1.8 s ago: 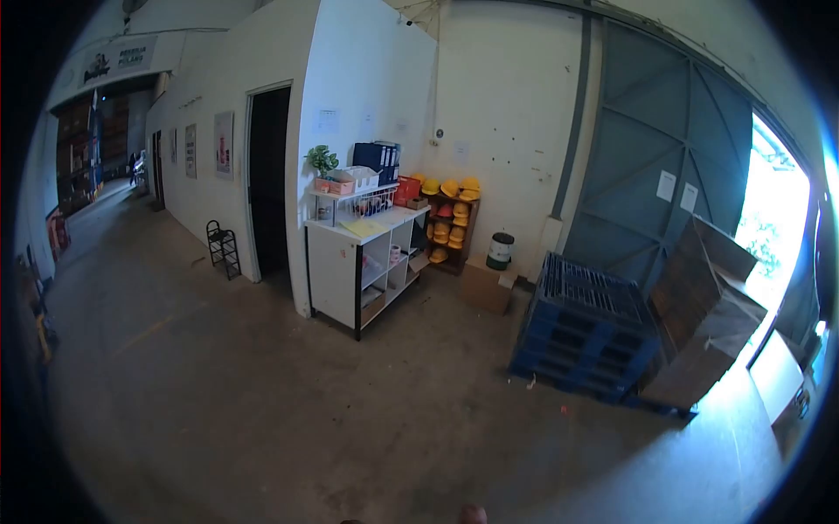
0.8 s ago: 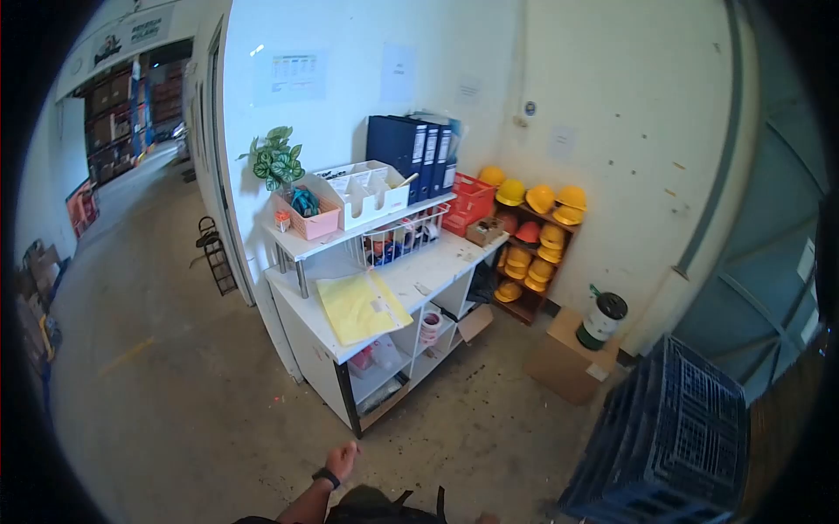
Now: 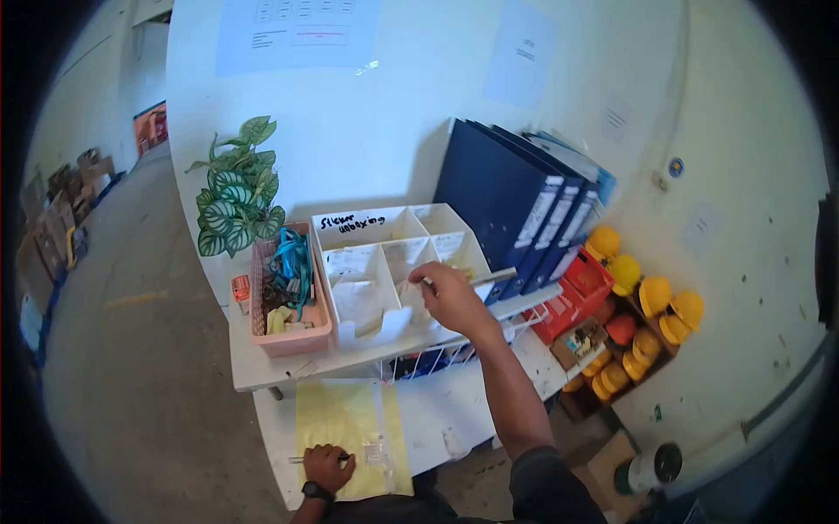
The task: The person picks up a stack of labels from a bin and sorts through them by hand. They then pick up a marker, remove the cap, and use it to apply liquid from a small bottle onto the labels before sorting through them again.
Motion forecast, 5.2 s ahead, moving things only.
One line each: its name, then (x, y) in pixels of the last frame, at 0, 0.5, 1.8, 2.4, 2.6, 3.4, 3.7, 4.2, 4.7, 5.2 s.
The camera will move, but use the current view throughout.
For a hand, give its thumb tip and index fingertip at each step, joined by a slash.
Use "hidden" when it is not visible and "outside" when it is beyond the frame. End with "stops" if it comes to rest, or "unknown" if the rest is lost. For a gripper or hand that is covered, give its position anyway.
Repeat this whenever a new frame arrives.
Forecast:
stack of white printed labels: hidden hidden (438, 335) (439, 358) (437, 365) (417, 408) (398, 407) (399, 410) (412, 415) (407, 413)
small bunch of white labels: hidden hidden hidden hidden hidden (458, 390) (458, 390) (453, 399) (452, 403) (448, 408)
white marker with black cap: (321, 458) (320, 458) (426, 367) (417, 393) (412, 398) (405, 425) (395, 426) (397, 430) (404, 430) (397, 425)
left hand: (352, 459)/(343, 460) (346, 457)/(339, 458) (434, 337)/(445, 348) (429, 362)/(427, 368) (425, 370)/(419, 374) (423, 409)/(417, 410) (411, 406)/(402, 409) (411, 411)/(406, 412) (425, 417)/(417, 417) (418, 416)/(418, 421)
right hand: (423, 286)/(414, 276) (408, 300)/(407, 300) (446, 340)/(451, 332) (456, 358)/(455, 356) (461, 365)/(460, 363) (435, 418)/(432, 415) (469, 400)/(475, 395) (455, 403)/(460, 398) (466, 395)/(470, 396) (471, 389)/(474, 380)

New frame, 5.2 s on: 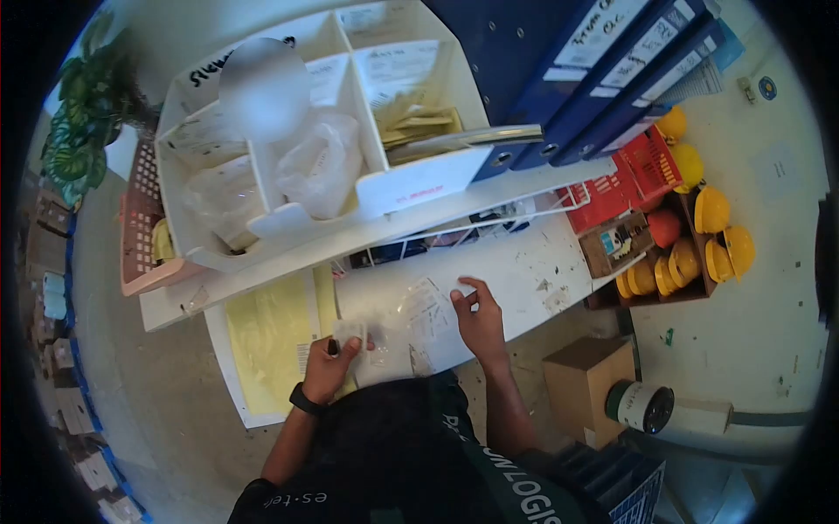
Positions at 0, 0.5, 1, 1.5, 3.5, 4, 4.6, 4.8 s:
stack of white printed labels: (350, 334) (336, 246) (300, 149) hidden hidden hidden hidden hidden
white marker with black cap: (333, 351) (318, 357) (300, 388) (282, 400) hidden (518, 277) stops
left hand: (361, 342)/(367, 342) (339, 353)/(340, 338) (316, 385)/(321, 376) (294, 396)/(298, 387) unknown
right hand: (452, 298)/(460, 282) (361, 239)/(367, 226) (307, 122)/(312, 111) (334, 182)/(331, 180) unknown

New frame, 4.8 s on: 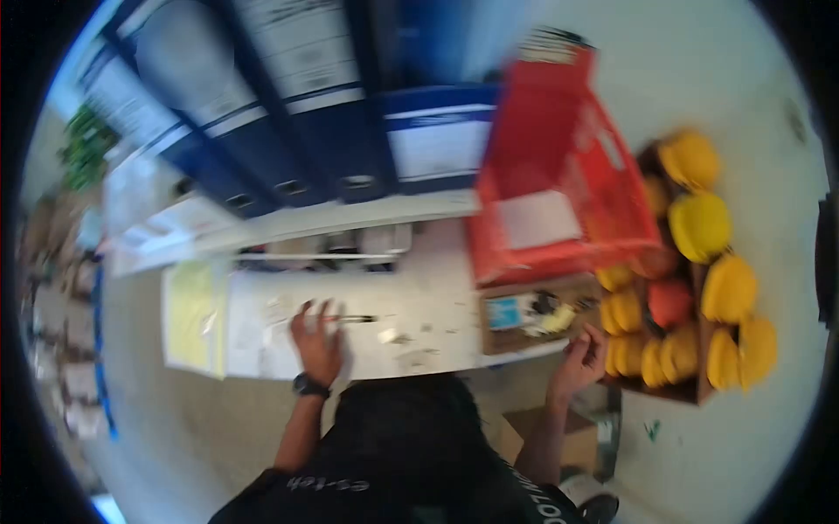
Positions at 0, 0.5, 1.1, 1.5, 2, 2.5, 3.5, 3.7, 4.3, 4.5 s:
white marker with black cap: (346, 318) (379, 335) (385, 320) (374, 320) stops
left hand: (338, 331)/(333, 309) (371, 341)/(376, 329) (380, 330)/(387, 316) (372, 337)/(371, 314) (372, 332)/(370, 317) (372, 333)/(370, 318) (363, 352)/(354, 332) (327, 496)/(339, 471) outside outside
right hand: (579, 339)/(577, 332) (390, 336)/(390, 331) (536, 315)/(555, 295) (555, 305)/(568, 291) (589, 309)/(600, 301) (604, 306)/(610, 304) (549, 478)/(538, 454) outside outside outside

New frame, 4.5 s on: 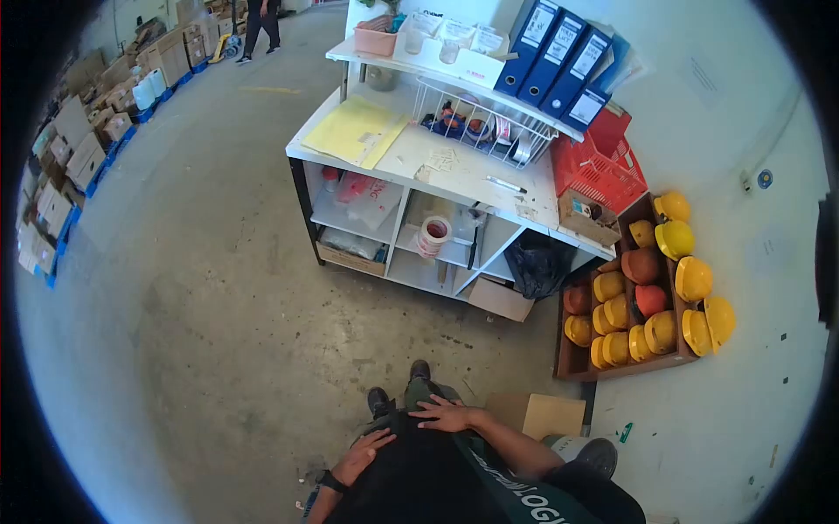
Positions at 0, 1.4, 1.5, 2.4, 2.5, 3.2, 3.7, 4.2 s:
left hand: (374, 452)/(392, 438) (384, 441)/(393, 427) (384, 440)/(393, 426) (387, 433)/(394, 421) (387, 432)/(394, 420) (388, 430)/(394, 418) (394, 425)/(399, 412) (354, 395)/(354, 401)
right hand: (418, 428)/(409, 414) (422, 411)/(426, 407) (422, 411)/(425, 407) (421, 410)/(425, 407) (421, 409)/(425, 407) (427, 408)/(432, 408) (437, 407)/(441, 406) (441, 403)/(442, 401)

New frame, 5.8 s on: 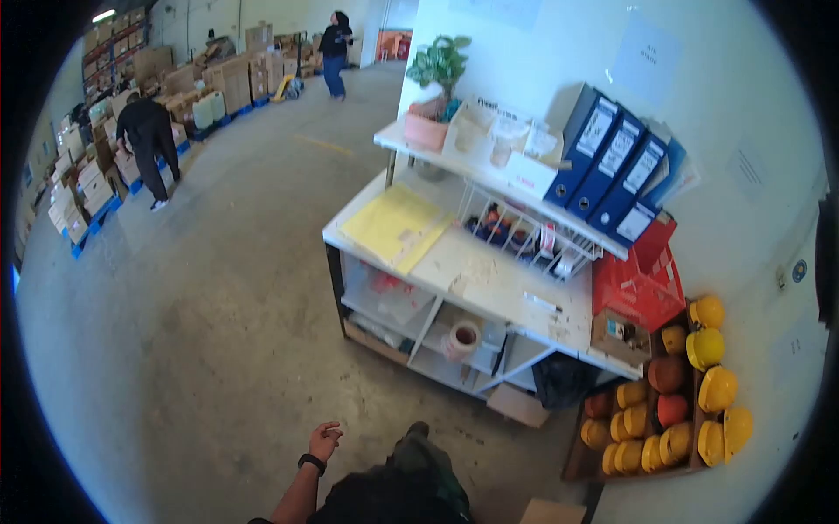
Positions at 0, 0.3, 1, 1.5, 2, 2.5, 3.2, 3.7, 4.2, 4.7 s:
small orange carton: hidden hidden (413, 114) (387, 195) (426, 269) (451, 277) (439, 262) (441, 257) (438, 264) (441, 269)
left hand: (339, 431)/(338, 424) (348, 258)/(345, 251) unknown
right hand: (458, 493)/(455, 495) (455, 427)/(454, 427) unknown

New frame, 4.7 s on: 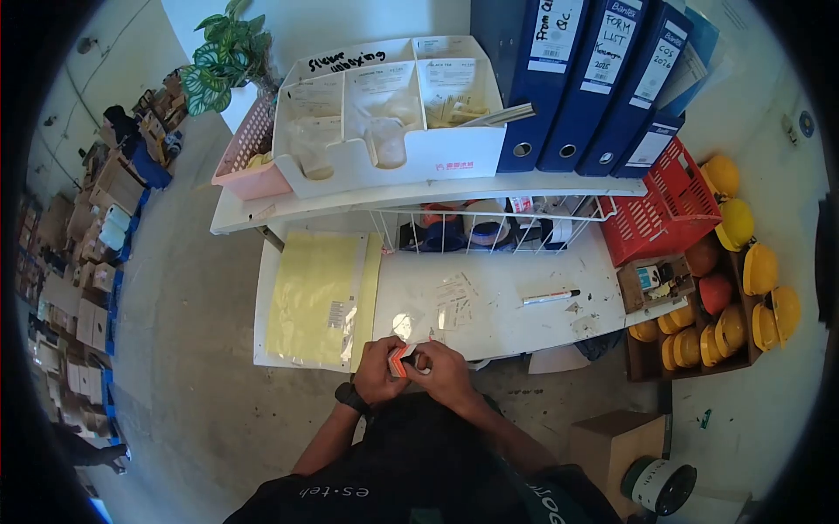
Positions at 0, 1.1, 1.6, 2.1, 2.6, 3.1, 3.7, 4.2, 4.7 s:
small orange carton: (401, 362) (417, 305) (390, 295) stops
small dark ink bottle with yellow label: (413, 359) (449, 343) (451, 346) (435, 362) (430, 365) (432, 378) (425, 375) (420, 384) hidden
black bottle cap: hidden (466, 345) (467, 348) hidden hidden hidden (431, 371) (474, 315) (496, 320)
left hand: (403, 374)/(399, 344) (412, 325)/(407, 293) (409, 341)/(377, 312) (446, 376)/(443, 357) (443, 372)/(436, 353) (447, 393)/(455, 360) (430, 400)/(455, 361) (413, 406)/(436, 387) outside
right hand: (407, 365)/(414, 353) (462, 345)/(468, 338) (461, 348)/(467, 342) (448, 369)/(434, 357) (439, 371)/(426, 359) (450, 379)/(429, 376) (436, 384)/(419, 372) (473, 329)/(470, 310) (492, 328)/(499, 313)

